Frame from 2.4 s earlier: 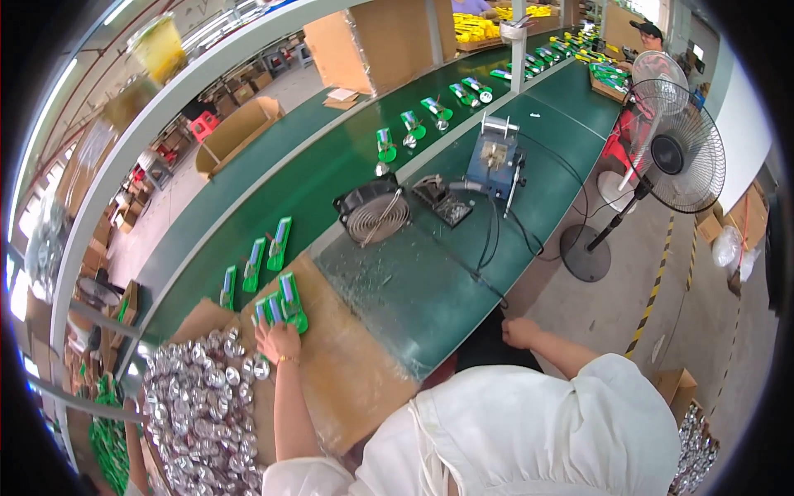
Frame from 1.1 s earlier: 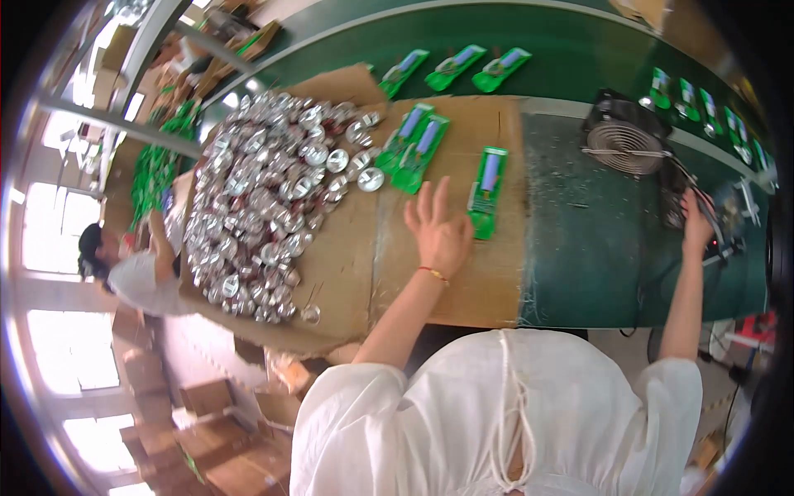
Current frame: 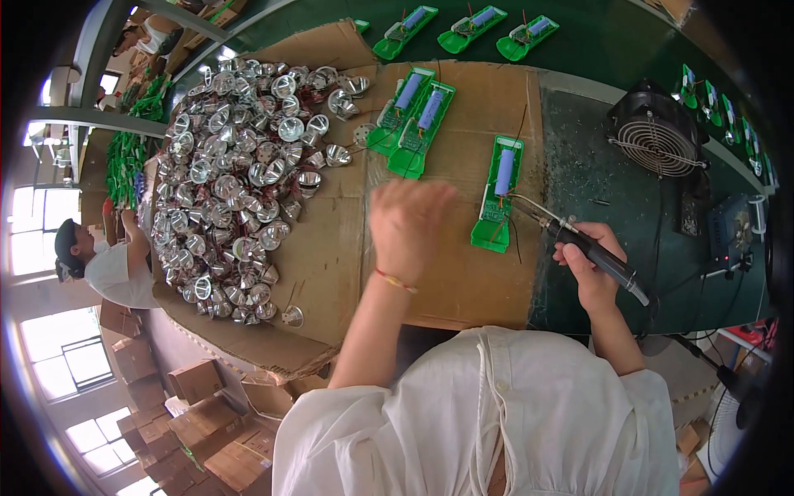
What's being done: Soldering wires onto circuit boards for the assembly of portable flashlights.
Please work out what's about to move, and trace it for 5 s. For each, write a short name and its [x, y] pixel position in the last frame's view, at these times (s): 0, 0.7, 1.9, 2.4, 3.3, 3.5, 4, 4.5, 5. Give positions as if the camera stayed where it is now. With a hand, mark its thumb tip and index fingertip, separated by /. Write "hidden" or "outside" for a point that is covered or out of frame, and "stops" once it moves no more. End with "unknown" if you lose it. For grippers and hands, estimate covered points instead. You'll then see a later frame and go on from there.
soldering iron: [593, 252] [600, 262] [589, 269] [587, 275] [575, 285] [585, 276] [596, 274] [613, 267] [622, 271]
green flashlight housing with battery: [499, 195] [499, 195] [499, 195] [499, 195] [499, 195] [499, 195] [499, 191] [553, 128] [643, 68]
green flashlight housing with battery: [527, 37] [527, 37] [527, 37] [527, 37] [527, 37] [527, 37] [527, 37] [527, 37] [581, 47]
green flashlight housing with battery: [471, 29] [471, 29] [471, 29] [471, 29] [471, 29] [471, 29] [471, 29] [471, 29] [539, 25]
silver reflector with wires: hidden hidden hidden [465, 228] hidden hidden hidden hidden [609, 60]
left hand: [446, 193]/[441, 188] [459, 230]/[452, 218] [483, 221]/[477, 226] [483, 219]/[477, 225] [487, 230]/[480, 231] [486, 229]/[481, 232] [485, 230]/[479, 233] [508, 156]/[501, 160] [555, 64]/[543, 51]
right hand: [569, 242]/[574, 225] [576, 251]/[580, 236] [569, 252]/[571, 242] [569, 256]/[573, 245] [551, 265]/[559, 255] [564, 262]/[570, 249] [583, 255]/[585, 246] [614, 249]/[614, 245] [617, 248]/[623, 244]

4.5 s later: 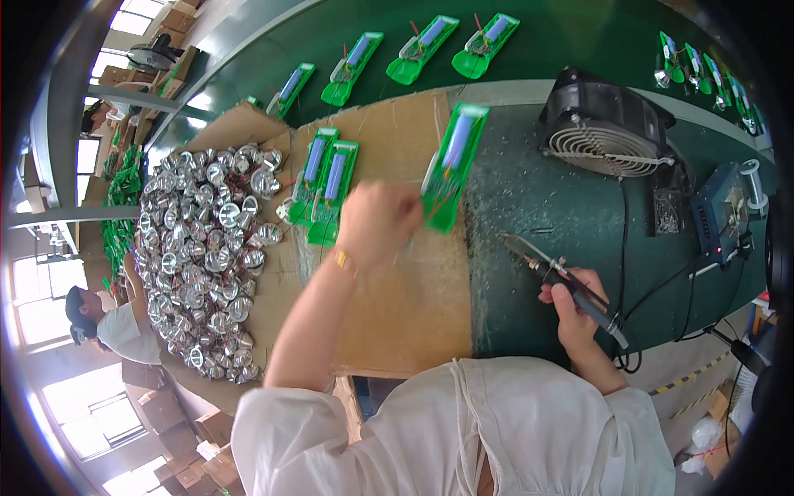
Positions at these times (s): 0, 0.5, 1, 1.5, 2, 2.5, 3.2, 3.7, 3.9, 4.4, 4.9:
soldering iron: [573, 289] [589, 285] [579, 272] [547, 271] [532, 259] [530, 281] [516, 265] [520, 266] [526, 266] [525, 267] [512, 263]
green flashlight housing with battery: [454, 167] [568, 46] stops
green flashlight housing with battery: [485, 46] [490, 51] [419, 169] [411, 200] stops
green flashlight housing with battery: [422, 50] [436, 44] [387, 180] [375, 198] stops
silver reflector with wires: [287, 211] [287, 211] [287, 211] [287, 212] [299, 288] [368, 313] hidden hidden hidden hidden hidden
left hand: [417, 207]/[413, 211] [471, 71]/[456, 58] [397, 205]/[393, 203] [291, 221]/[284, 205] [292, 287]/[284, 279] [384, 283]/[386, 273] [413, 242]/[408, 249] [415, 241]/[410, 251] [414, 241]/[408, 251] [409, 246]/[402, 250] [404, 235]/[399, 242]
right hand: [558, 283]/[562, 274] [565, 279]/[574, 270] [565, 269]/[570, 257] [536, 264]/[539, 250] [512, 248]/[519, 231] [505, 277]/[513, 260] [489, 262]/[496, 249] [491, 256]/[496, 247] [497, 258]/[502, 248] [495, 260]/[502, 246] [483, 255]/[490, 245]

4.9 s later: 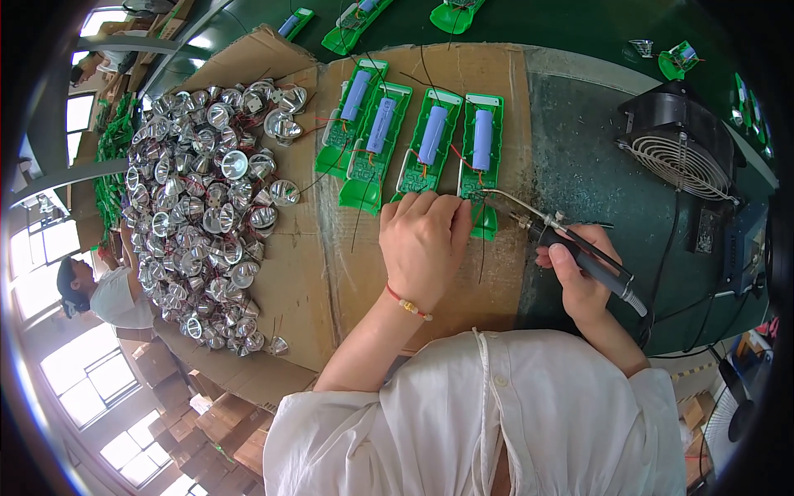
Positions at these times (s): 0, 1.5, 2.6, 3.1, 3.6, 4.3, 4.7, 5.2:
soldering iron: [583, 258] [628, 259] [604, 273] [576, 300] [565, 292] stops
green flashlight housing with battery: [480, 164] [548, 30] [607, 11] stops
silver reflector with wires: hidden [538, 88] [602, 31] stops
left hand: [463, 203]/[456, 210] [522, 50]/[507, 53] [301, 137]/[297, 134] [443, 245]/[439, 246] [447, 239]/[438, 245] [447, 238]/[441, 246] [450, 245]/[445, 246] [456, 247]/[450, 249]
right hand: [556, 244]/[561, 232] [616, 247]/[616, 237] [592, 265]/[593, 251] [546, 289]/[555, 275] [538, 282]/[544, 268] [548, 278]/[553, 263] [547, 282]/[554, 265] [542, 283]/[548, 270]

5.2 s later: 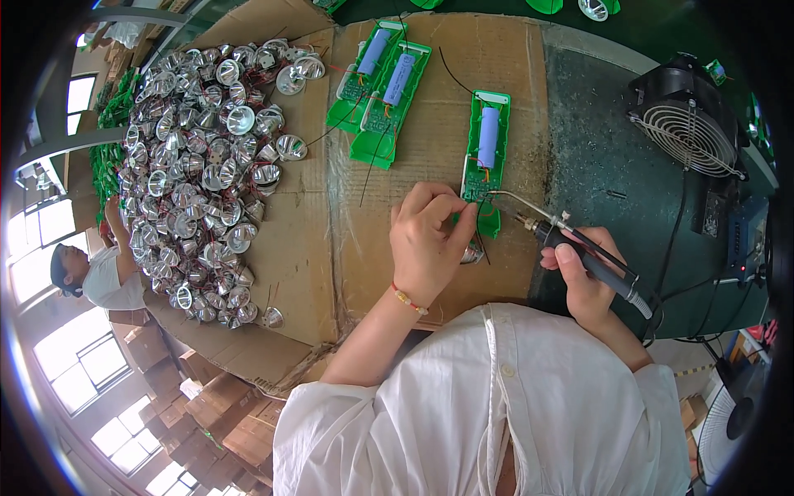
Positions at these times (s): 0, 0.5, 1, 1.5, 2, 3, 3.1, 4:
soldering iron: [589, 258] [613, 248] [635, 237] [634, 232] [623, 245] [618, 256] [619, 256] [595, 237]
green flashlight housing with battery: [485, 162] [490, 159] outside outside stops
green flashlight housing with battery: [545, 5] [545, 5] [545, 5] [530, 59] [499, 129] stops
silver reflector with wires: [470, 252] [476, 246] [500, 1] outside stops
silver reflector with wires: hidden hidden hidden hidden hidden [428, 241] [428, 241] [462, 230]
left hand: [470, 209]/[464, 210] [465, 201]/[458, 197] outside [502, 72]/[495, 79] [326, 65]/[295, 58] [449, 188]/[431, 189] [448, 189]/[435, 191] [483, 170]/[474, 173]
right hand: [561, 245]/[566, 234] [599, 234]/[601, 221] [622, 223]/[624, 216] [622, 220]/[625, 213] [606, 229]/[609, 218] [602, 242]/[605, 231] [602, 242]/[605, 230] [568, 222]/[576, 211]

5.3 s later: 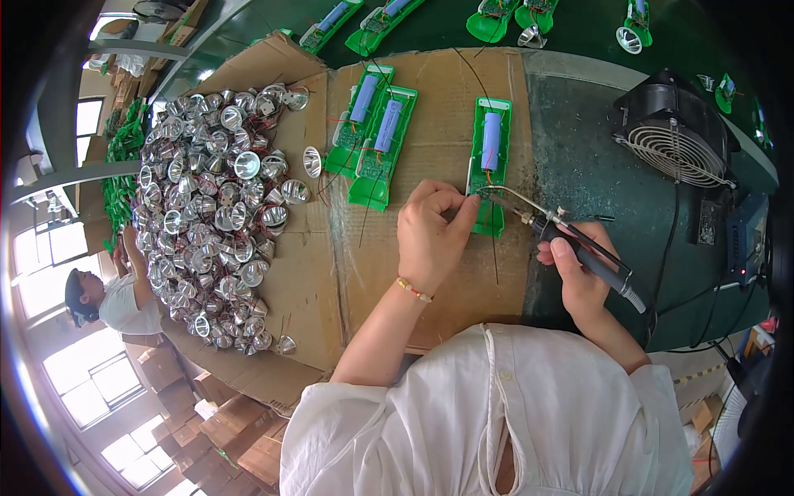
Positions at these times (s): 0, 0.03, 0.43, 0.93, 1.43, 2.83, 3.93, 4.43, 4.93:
soldering iron: [583, 252] [583, 252] [592, 247] [610, 251] [616, 246] [610, 267] [582, 265] [594, 268] [595, 271]
green flashlight housing with battery: [488, 165] [488, 165] [488, 165] [489, 165] [463, 17] [492, 12] stops
silver reflector with wires: hidden hidden hidden hidden [436, 82] [512, 31] stops
silver reflector with wires: [313, 161] [313, 161] [313, 161] [313, 161] hidden [293, 200] hidden hidden [443, 241]
left hand: [472, 197]/[465, 201] [472, 197]/[465, 201] [470, 194]/[464, 200] [466, 198]/[460, 203] [430, 46]/[423, 50] [284, 193]/[279, 187] [474, 215]/[468, 212] [473, 212]/[467, 211] [459, 216]/[451, 216]

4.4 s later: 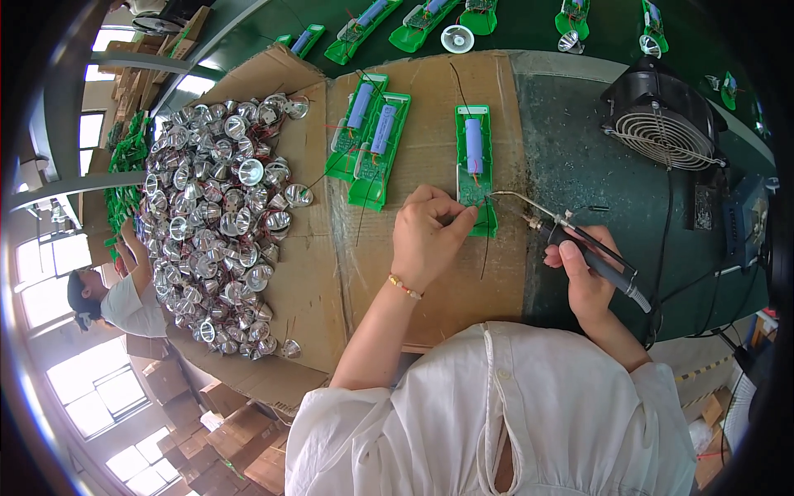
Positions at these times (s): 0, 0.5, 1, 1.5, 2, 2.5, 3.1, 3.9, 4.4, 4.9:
soldering iron: [591, 257] [592, 259] [573, 248] [580, 250] [613, 245] [612, 243] [616, 236] [601, 267] [571, 279] [563, 262]
green flashlight housing with battery: [474, 170] [474, 170] [474, 170] [474, 170] [478, 163] [580, 0] stops
silver reflector with wires: hidden [441, 237] [455, 251] [454, 250] [463, 254] [555, 16] stops
silver reflector with wires: [298, 195] [298, 195] [298, 195] [298, 195] [298, 195] [298, 195] [298, 195] [344, 234] hidden hidden
left hand: [469, 210]/[464, 209] [456, 214]/[448, 214] [461, 207]/[455, 212] [460, 207]/[454, 212] [461, 209]/[454, 214] [453, 24]/[436, 0] [388, 197]/[354, 187] [356, 250]/[354, 240] [416, 247]/[410, 251] [454, 224]/[447, 229]
right hand: [565, 241]/[568, 232] [562, 243]/[566, 233] [545, 233]/[548, 225] [555, 233]/[557, 222] [598, 229]/[600, 222] [593, 230]/[597, 224] [605, 222]/[604, 213] [584, 255]/[585, 244] [550, 272]/[554, 257] [532, 251]/[537, 241]

